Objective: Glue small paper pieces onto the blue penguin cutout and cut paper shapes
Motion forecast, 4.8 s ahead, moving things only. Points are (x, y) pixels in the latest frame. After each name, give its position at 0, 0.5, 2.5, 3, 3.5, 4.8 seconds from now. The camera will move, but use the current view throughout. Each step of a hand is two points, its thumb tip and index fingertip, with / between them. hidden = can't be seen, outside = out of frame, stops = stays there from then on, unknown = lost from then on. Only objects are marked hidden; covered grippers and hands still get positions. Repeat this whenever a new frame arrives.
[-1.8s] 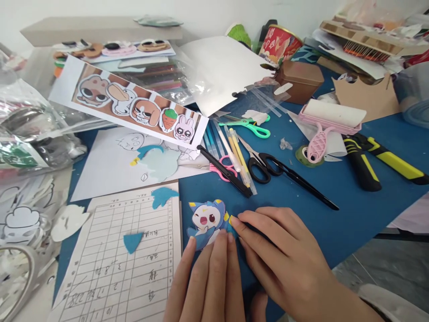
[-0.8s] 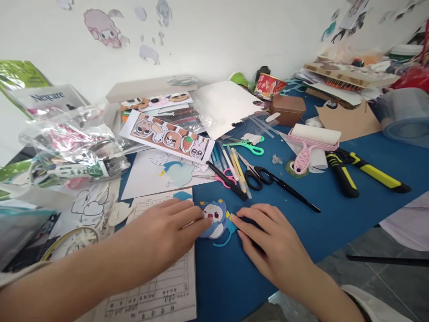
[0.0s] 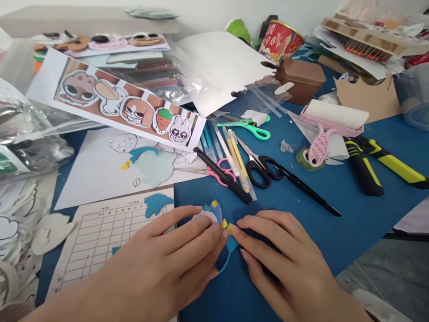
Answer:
left hand: (222, 267)/(229, 245) (224, 270)/(227, 241) (169, 223)/(157, 212) unknown

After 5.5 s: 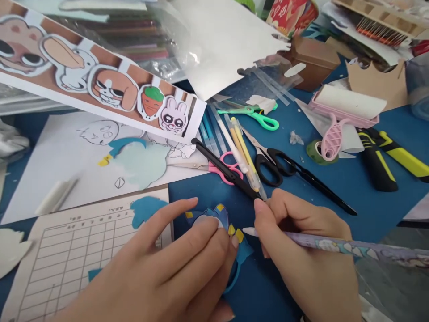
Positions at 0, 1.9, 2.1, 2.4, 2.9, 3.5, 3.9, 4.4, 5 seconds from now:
purple patterned pen: (342, 247) (332, 248) (333, 249) (330, 250) (326, 248) stops
left hand: (237, 299)/(232, 252) (236, 301)/(232, 257) (237, 305)/(230, 259) (245, 300)/(226, 258) (242, 283)/(224, 259) (243, 302)/(222, 267) (243, 299)/(225, 264) stops
right hand: (255, 201)/(282, 252) (250, 197)/(278, 249) (258, 199)/(284, 254) (254, 200)/(291, 252) (252, 201)/(284, 252) (251, 202)/(285, 255) (252, 202)/(283, 256) (251, 200)/(277, 256) (251, 202)/(283, 255)

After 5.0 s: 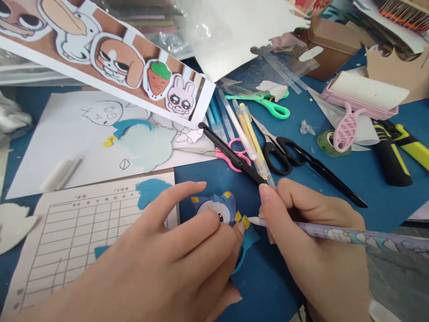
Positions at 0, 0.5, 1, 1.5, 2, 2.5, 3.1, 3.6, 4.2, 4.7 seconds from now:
purple patterned pen: (343, 235) (343, 238) (341, 237) (342, 239) (343, 240) (342, 238) (343, 233) (343, 232) hidden (320, 298)
left hand: (251, 280)/(231, 251) (250, 280)/(230, 248) (235, 269)/(233, 250) (251, 278)/(233, 247) (248, 284)/(229, 249) (250, 284)/(230, 250) (250, 281)/(226, 252) (250, 280)/(228, 250) (249, 289)/(238, 239) (249, 304)/(235, 239)
right hand: (261, 187)/(295, 240) (260, 187)/(300, 238) (261, 188)/(301, 238) (260, 189)/(303, 240) (261, 193)/(306, 243) (260, 192)/(303, 243) (263, 186)/(290, 241) (262, 183)/(286, 238) (294, 193)/(296, 206) (259, 235)/(259, 256)

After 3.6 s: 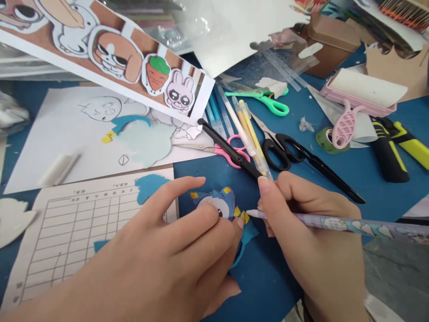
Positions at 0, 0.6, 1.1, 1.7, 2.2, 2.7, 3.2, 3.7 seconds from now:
purple patterned pen: (340, 224) hidden (317, 289) (307, 287) (329, 271) (117, 175) (125, 156) hidden
small yellow paper piece: (245, 216) (245, 216) (245, 220) (243, 219) (252, 220) (158, 186) (76, 156) hidden
blue penguin cutout: (214, 208) (214, 208) (214, 208) (214, 208) (214, 208) (220, 216) (225, 223) (231, 231)
left hand: (249, 273)/(227, 245) (247, 281)/(237, 234) (247, 295)/(234, 234) (238, 291)/(220, 253) (240, 312)/(218, 264) (241, 279)/(222, 264) (241, 283)/(224, 266) (220, 254)/(213, 227)
right hand: (261, 178)/(284, 231) (292, 187)/(294, 200) (258, 229)/(258, 250) (256, 226)/(255, 240) (264, 214)/(264, 217) (63, 167)/(51, 159) (29, 145)/(62, 136) unknown

